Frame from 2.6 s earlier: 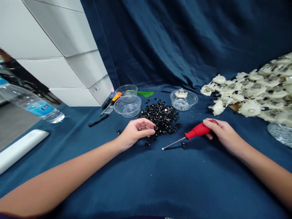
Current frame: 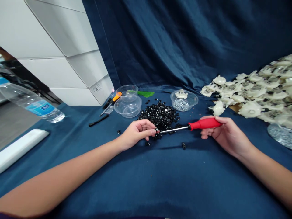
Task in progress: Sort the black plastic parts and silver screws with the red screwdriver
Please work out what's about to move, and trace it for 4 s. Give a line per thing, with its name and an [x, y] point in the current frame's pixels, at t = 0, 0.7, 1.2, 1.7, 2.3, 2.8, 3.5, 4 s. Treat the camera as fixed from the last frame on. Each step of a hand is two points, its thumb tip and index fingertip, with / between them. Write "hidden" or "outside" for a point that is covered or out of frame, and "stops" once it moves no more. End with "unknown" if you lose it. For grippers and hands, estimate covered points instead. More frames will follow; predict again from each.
right hand: [213, 116]/[201, 119] [211, 121]/[201, 122] [211, 121]/[200, 121] [214, 120]/[201, 120] [213, 120]/[201, 120] [212, 122]/[201, 122] [206, 123]/[201, 120] [210, 117]/[201, 121]

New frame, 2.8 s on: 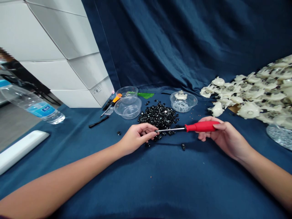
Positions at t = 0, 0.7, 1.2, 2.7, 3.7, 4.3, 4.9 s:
right hand: [210, 124]/[200, 123] [205, 125]/[200, 121] [209, 118]/[200, 122] [211, 117]/[199, 126] [206, 124]/[202, 120] [211, 119]/[204, 117] [207, 118]/[200, 128]

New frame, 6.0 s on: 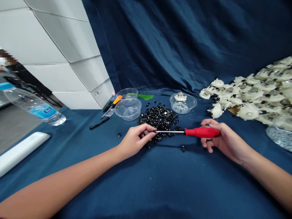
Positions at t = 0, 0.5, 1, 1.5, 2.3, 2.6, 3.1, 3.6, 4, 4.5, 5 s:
red screwdriver: [190, 132] [191, 130] [191, 130] [191, 131] [191, 129] [190, 130] [194, 129] [202, 128] [208, 142] [206, 142] [200, 130]
small black plastic part: [155, 132] [156, 134] [156, 133] [155, 133] [155, 133] [155, 131] [156, 132] [156, 132] [157, 134] [159, 137] [160, 138]
small silver screw: hidden hidden hidden hidden hidden hidden [162, 130] [178, 165] [178, 165] [178, 164] [164, 138]
left hand: [155, 135]/[156, 132] [156, 137]/[158, 134] [156, 135]/[157, 132] [155, 135]/[156, 132] [156, 135]/[157, 133] [155, 134]/[156, 131] [156, 135]/[157, 132] [156, 135]/[156, 132] [157, 136]/[158, 133] [158, 139]/[159, 136] [159, 141]/[160, 138]
right hand: [206, 123]/[202, 127] [204, 125]/[202, 122] [204, 123]/[202, 125] [207, 125]/[200, 123] [203, 125]/[200, 120] [207, 120]/[197, 125] [207, 121]/[202, 126] [218, 117]/[213, 123] [216, 120]/[214, 128] [215, 122]/[211, 129] [219, 116]/[208, 122]

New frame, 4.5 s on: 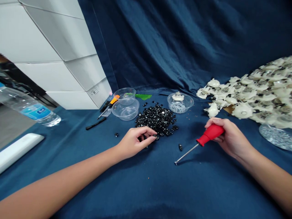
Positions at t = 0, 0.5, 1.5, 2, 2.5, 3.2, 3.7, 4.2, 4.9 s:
red screwdriver: [203, 141] [196, 129] [192, 120] [197, 119] [189, 128] [192, 125] [190, 128] stops
small black plastic part: [156, 136] [157, 138] [156, 135] [153, 130] [153, 133] hidden hidden hidden hidden
small silver screw: [176, 163] [162, 137] hidden hidden hidden hidden hidden hidden hidden
handful of black plastic parts: hidden hidden hidden hidden hidden hidden [154, 122] [155, 128] [139, 101]
left hand: [155, 139]/[157, 136] [157, 140]/[158, 137] [156, 137]/[156, 135] [153, 132]/[154, 130] [155, 135]/[155, 132] [162, 137]/[162, 108] [161, 125]/[157, 120] [162, 130]/[160, 126] [151, 101]/[150, 106]
right hand: [210, 121]/[208, 128] [214, 115]/[204, 121] [212, 115]/[203, 114] [219, 112]/[207, 113] [209, 117]/[196, 120] [211, 115]/[199, 119] [208, 115]/[197, 121] stops

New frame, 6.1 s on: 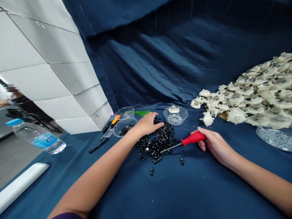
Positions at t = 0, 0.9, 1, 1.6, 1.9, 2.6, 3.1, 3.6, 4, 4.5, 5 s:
red screwdriver: [186, 141] [190, 144] [192, 144] [194, 143] [194, 143] [194, 146] stops
handful of black plastic parts: hidden hidden hidden [162, 144] [161, 145] [162, 151] [161, 150] [121, 117] [128, 129] stops
left hand: [163, 123]/[158, 115] [170, 151]/[172, 129] [169, 161]/[171, 132] [172, 153]/[167, 136] [166, 150]/[164, 142] [169, 156]/[167, 146] [168, 152]/[165, 151] [124, 108]/[125, 110] [131, 113]/[132, 119] [164, 126]/[155, 119] [158, 164]/[159, 138]
right hand: [197, 126]/[192, 134] [200, 126]/[196, 136] [201, 126]/[197, 135] [203, 125]/[200, 134] [203, 125]/[199, 134] [202, 125]/[198, 135] [202, 126]/[198, 136] [199, 127]/[196, 137] stops

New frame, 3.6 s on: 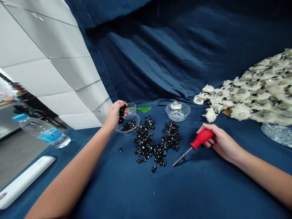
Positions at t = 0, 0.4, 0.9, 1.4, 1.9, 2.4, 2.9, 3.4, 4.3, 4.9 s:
handful of black plastic parts: [122, 113] [129, 124] [129, 124] [129, 124] [129, 124] [129, 124] [129, 124] hidden hidden hidden
handful of black plastic parts: hidden hidden hidden [151, 146] [155, 165] [154, 153] [151, 152] [129, 116] [128, 123] [128, 123]
left hand: [125, 103]/[126, 106] [132, 109]/[133, 114] [166, 122]/[157, 114] [159, 158]/[161, 133] [165, 185]/[167, 151] [159, 156]/[161, 150] [155, 151]/[160, 148] [134, 108]/[134, 112] [134, 114]/[136, 116] [162, 127]/[154, 117]

